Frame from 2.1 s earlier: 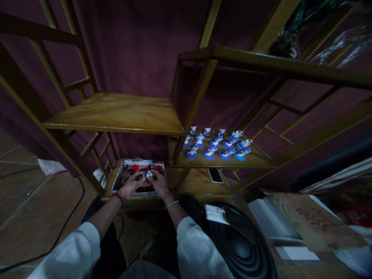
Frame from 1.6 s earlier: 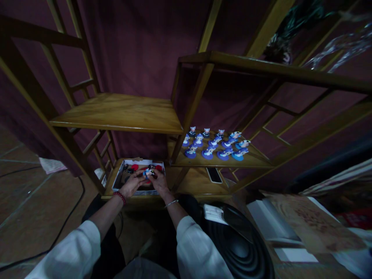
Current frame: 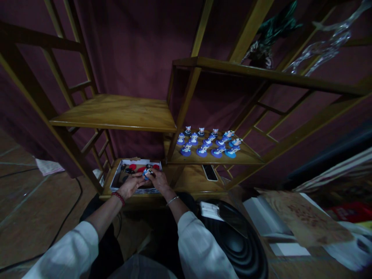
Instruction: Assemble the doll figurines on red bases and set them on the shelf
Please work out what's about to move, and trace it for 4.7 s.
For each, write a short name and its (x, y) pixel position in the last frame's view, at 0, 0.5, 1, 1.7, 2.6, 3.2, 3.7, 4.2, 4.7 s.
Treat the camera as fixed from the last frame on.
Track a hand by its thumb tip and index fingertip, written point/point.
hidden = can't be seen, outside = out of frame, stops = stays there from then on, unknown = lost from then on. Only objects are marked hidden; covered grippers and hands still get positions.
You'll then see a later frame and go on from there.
white figurine with light blue base: (148, 173) (147, 172) (149, 172) (154, 175) (170, 185) (188, 189) (205, 189) (223, 190) (236, 185)
left hand: (146, 178)/(146, 175) (146, 177)/(145, 173) (148, 176)/(147, 173) (155, 180)/(154, 176) (168, 191)/(168, 186) (187, 196)/(187, 190) (203, 197)/(203, 190) (224, 197)/(222, 189) (236, 192)/(233, 184)
right hand: (147, 175)/(145, 170) (147, 175)/(146, 168) (150, 175)/(150, 169) (156, 177)/(155, 171) (173, 187)/(170, 180) (191, 190)/(189, 182) (207, 192)/(205, 185) (223, 197)/(222, 184) (237, 192)/(235, 181)

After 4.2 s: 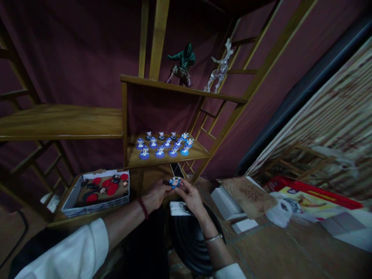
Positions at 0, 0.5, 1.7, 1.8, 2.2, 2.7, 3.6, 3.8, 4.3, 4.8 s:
white figurine with light blue base: (175, 183) (186, 177) (203, 157) (203, 155) (199, 151) stops
left hand: (175, 189)/(174, 182) (185, 182)/(182, 176) (202, 167)/(203, 158) (203, 165)/(203, 157) (203, 161)/(203, 153) (204, 160)/(202, 149) stops
right hand: (175, 189)/(176, 178) (186, 183)/(186, 173) (202, 161)/(203, 156) (202, 159)/(204, 153) (198, 154)/(200, 149) (197, 153)/(198, 148) stops

